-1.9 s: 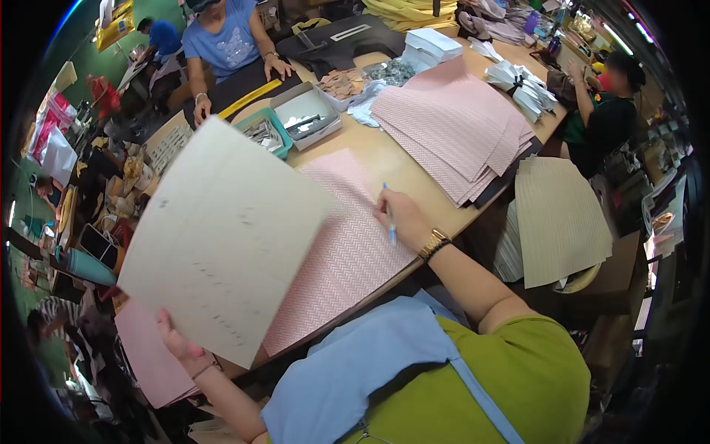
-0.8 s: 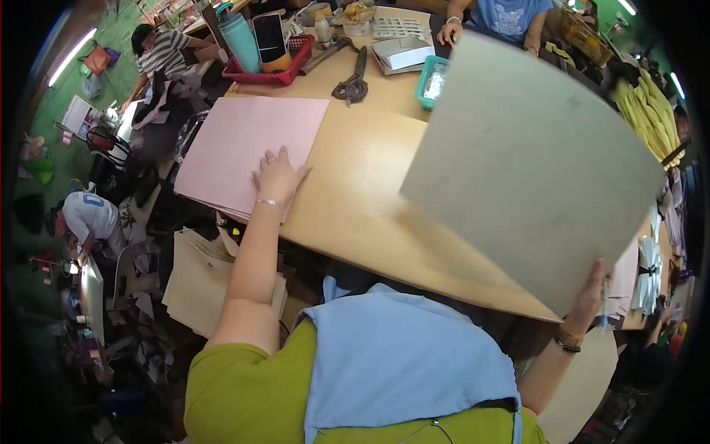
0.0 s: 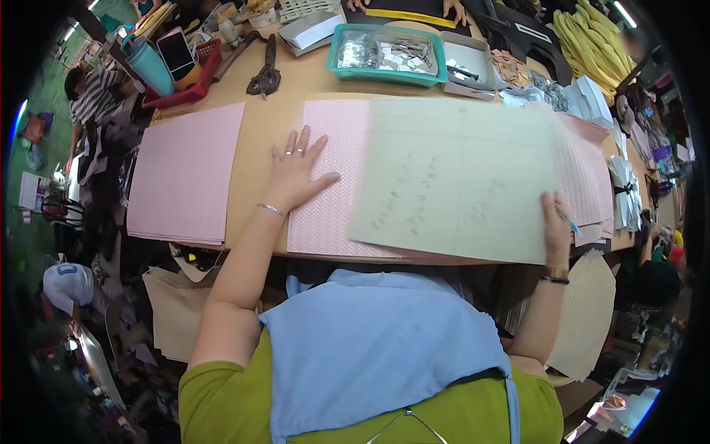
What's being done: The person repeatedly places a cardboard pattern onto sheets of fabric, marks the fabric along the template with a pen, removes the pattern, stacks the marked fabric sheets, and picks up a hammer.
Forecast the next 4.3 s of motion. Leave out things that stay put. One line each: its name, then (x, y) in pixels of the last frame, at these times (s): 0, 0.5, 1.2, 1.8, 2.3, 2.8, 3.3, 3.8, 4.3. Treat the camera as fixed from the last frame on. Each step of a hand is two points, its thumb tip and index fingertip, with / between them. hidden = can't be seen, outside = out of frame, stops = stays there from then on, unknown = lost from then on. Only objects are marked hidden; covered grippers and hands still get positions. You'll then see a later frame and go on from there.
pale cardboard pattern with handwriting: (460, 180) (402, 178) (400, 177) (397, 180) (403, 177) stops
blue ballpoint pen: (567, 218) (493, 206) (492, 163) (484, 159) (485, 158) (488, 164) (332, 238) (353, 238) (375, 241)
pink patterned fabric sheet: (383, 180) (399, 183) stops
right hand: (548, 193)/(543, 187) (478, 193)/(491, 174) (476, 161)/(487, 143) (468, 155)/(481, 142) (467, 154)/(478, 140) (471, 149)/(465, 138) (316, 246)/(310, 241) (333, 248)/(333, 242) (353, 249)/(354, 244)

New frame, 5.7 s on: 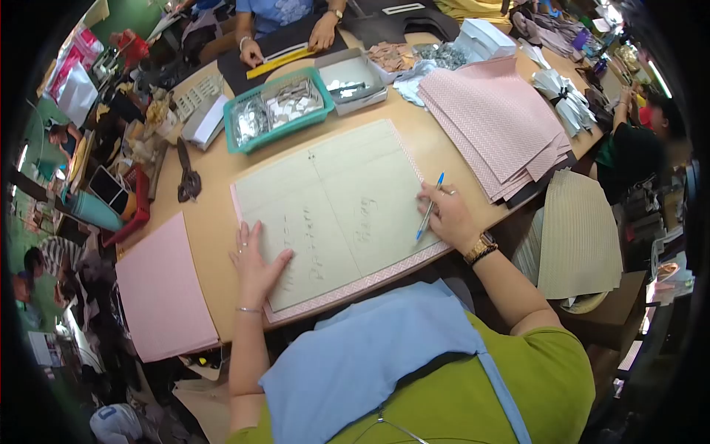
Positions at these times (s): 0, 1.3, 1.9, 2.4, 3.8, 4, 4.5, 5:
pale cardboard pattern with handwriting: (333, 216) (242, 185) (317, 167) (359, 136) (335, 214) stops
blue ballpoint pen: (429, 209) (551, 66) (442, 192) (493, 175) (427, 185) (427, 172) (400, 150) (399, 149)
pink patterned fabric sheet: (335, 222) (522, 101) (489, 115) stops
pink patterned fabric sheet: (164, 289) (164, 289) (165, 289) (174, 281) (338, 220) stops
left hand: (288, 256)/(253, 222) (163, 258)/(175, 239) (199, 276)/(173, 278) (173, 281)/(172, 283) (263, 233)/(237, 210) stops
right hand: (425, 206)/(423, 187) (552, 47)/(559, 37) (404, 172)/(391, 163) (463, 143)/(451, 140) (407, 188)/(409, 164) (408, 181)/(413, 157) (383, 159)/(387, 137) (384, 157)/(387, 136)

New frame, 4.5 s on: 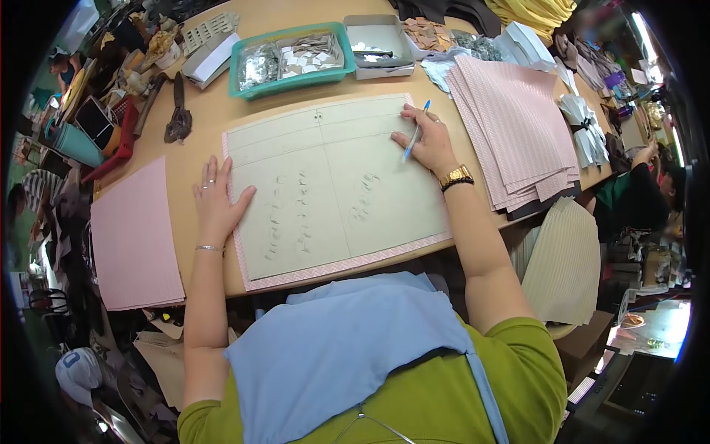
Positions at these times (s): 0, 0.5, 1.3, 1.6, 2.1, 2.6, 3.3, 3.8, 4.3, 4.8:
pale cardboard pattern with handwriting: (333, 189) (331, 187) (332, 187) (332, 187) (332, 187) (332, 187) (332, 187) (332, 187) (331, 186) (254, 159)
blue ballpoint pen: (416, 132) (415, 131) (447, 132) (337, 207) (294, 271) (307, 265) (451, 231) (453, 216) (436, 204) (431, 181)
left hand: (251, 191)/(227, 160) (252, 191)/(227, 160) (273, 227)/(248, 173) (274, 228)/(248, 174) (276, 227)/(251, 168) (275, 226)/(251, 168) (272, 226)/(249, 163) (272, 227)/(250, 159) (256, 202)/(230, 169) (151, 206)/(169, 188)
right hand: (396, 137)/(405, 115) (396, 135)/(405, 114) (432, 106)/(422, 97) (318, 215)/(307, 205) (281, 282)/(276, 278) (292, 278)/(288, 275) (433, 238)/(432, 235) (434, 231)/(434, 228) (427, 205)/(431, 191) (423, 177)/(432, 165)

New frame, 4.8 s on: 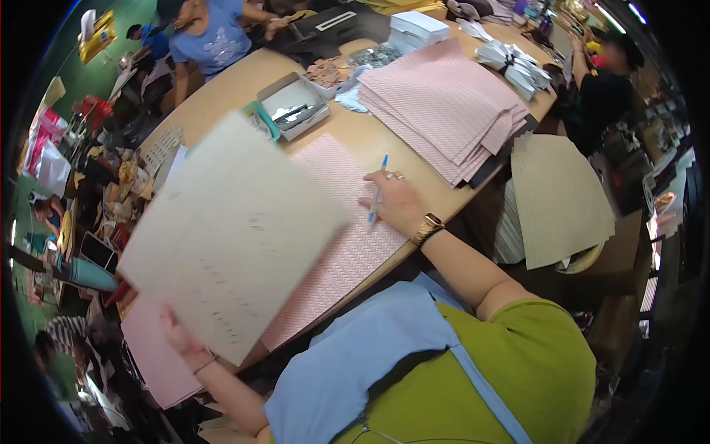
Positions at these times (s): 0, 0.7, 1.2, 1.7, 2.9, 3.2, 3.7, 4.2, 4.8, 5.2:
pale cardboard pattern with handwriting: (227, 239) (224, 228) (273, 220) (276, 191) (303, 225) (297, 238) stops
blue ballpoint pen: (377, 193) (461, 42) (377, 209) (394, 188) (379, 179) (386, 195) (380, 183) (345, 162) stops
pink patterned fabric sheet: (322, 239) (440, 87) (433, 102) stops
pink patterned fabric sheet: (159, 350) (159, 350) (166, 339) (184, 321) (293, 243) (308, 242) stops
left hand: (167, 301)/(177, 284) (157, 307)/(169, 284) (178, 309)/(170, 309) (179, 315)/(178, 313) (235, 271)/(213, 258) (238, 272)/(215, 258) (238, 274)/(214, 259) (237, 274)/(215, 258) (238, 274)/(215, 259) (255, 281)/(225, 251)
right hand: (368, 193)/(371, 179) (450, 33)/(450, 23) (331, 213)/(319, 204) (347, 180)/(335, 173) (358, 185)/(357, 156) (362, 202)/(361, 172) (361, 198)/(362, 175) (330, 176)/(329, 154) stops

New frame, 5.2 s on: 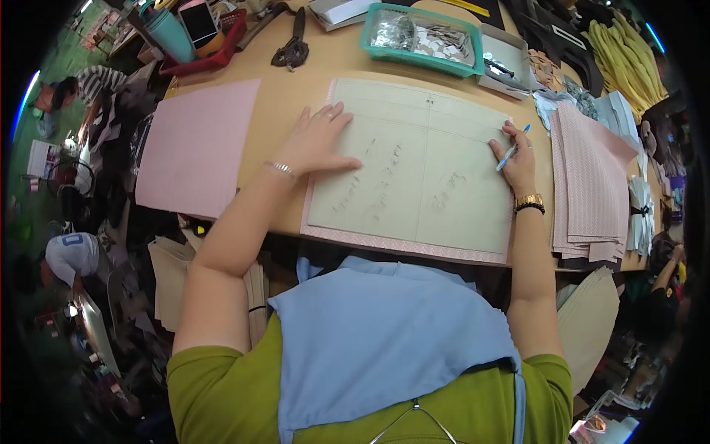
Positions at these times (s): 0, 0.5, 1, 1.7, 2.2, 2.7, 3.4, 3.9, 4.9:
pale cardboard pattern with handwriting: (424, 169) (424, 169) (424, 169) (424, 169) (424, 169) (424, 169) (427, 171) (341, 88) (475, 134)
blue ballpoint pen: (513, 149) (408, 194) (384, 226) (504, 234) (522, 256) (539, 251) (516, 216) (543, 188) (533, 231)
pink patterned fabric sheet: (420, 174) (420, 174) (420, 174) (420, 174) (420, 174) (420, 174) (420, 174) (453, 183) (589, 182)
left hand: (352, 164)/(347, 114) (351, 181)/(357, 115) (352, 181)/(358, 116) (349, 180)/(360, 113) (347, 179)/(359, 110) (347, 179)/(356, 111) (309, 124)/(317, 115) (191, 113)/(217, 99) (243, 146)/(218, 137)
right hand: (494, 143)/(505, 128) (390, 199)/(382, 191) (358, 238)/(357, 232) (475, 239)/(474, 238) (498, 256)/(500, 254) (512, 245)/(513, 239) (511, 208)/(517, 200) (546, 184)/(547, 176) (521, 194)/(515, 172)

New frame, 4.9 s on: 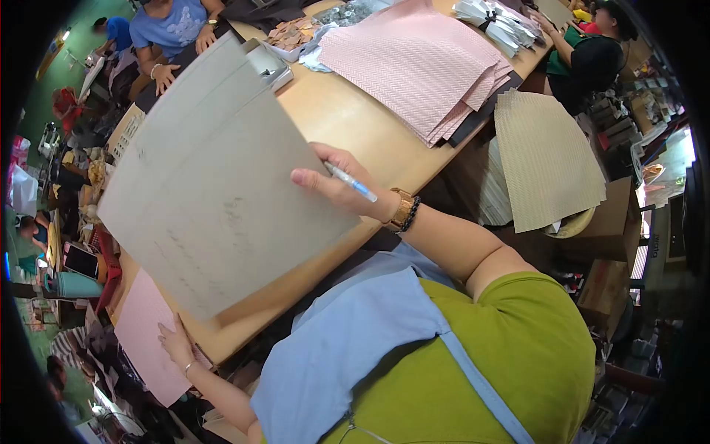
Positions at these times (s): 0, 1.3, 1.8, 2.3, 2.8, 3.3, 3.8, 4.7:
pale cardboard pattern with handwriting: (222, 189) (276, 199) (272, 204) (273, 206) (272, 205) (271, 199) (274, 200) (268, 208)
blue ballpoint pen: (347, 180) (363, 147) (354, 138) (311, 116) (307, 113) (308, 113) (308, 111) (294, 125)
pink patterned fabric sheet: (153, 339) (270, 210) (277, 207) stops
left hand: (174, 316)/(158, 323) (224, 251)/(197, 242) (221, 251)/(192, 241) (221, 252)/(193, 240) (221, 253)/(193, 240) (221, 252)/(192, 241) (221, 253)/(192, 242) (242, 263)/(213, 219)
right hand: (294, 178)/(283, 165) (340, 146)/(339, 122) (335, 148)/(336, 131) (298, 131)/(296, 114) (295, 127)/(292, 109) (296, 127)/(291, 111) (296, 126)/(291, 109) (277, 131)/(270, 130)

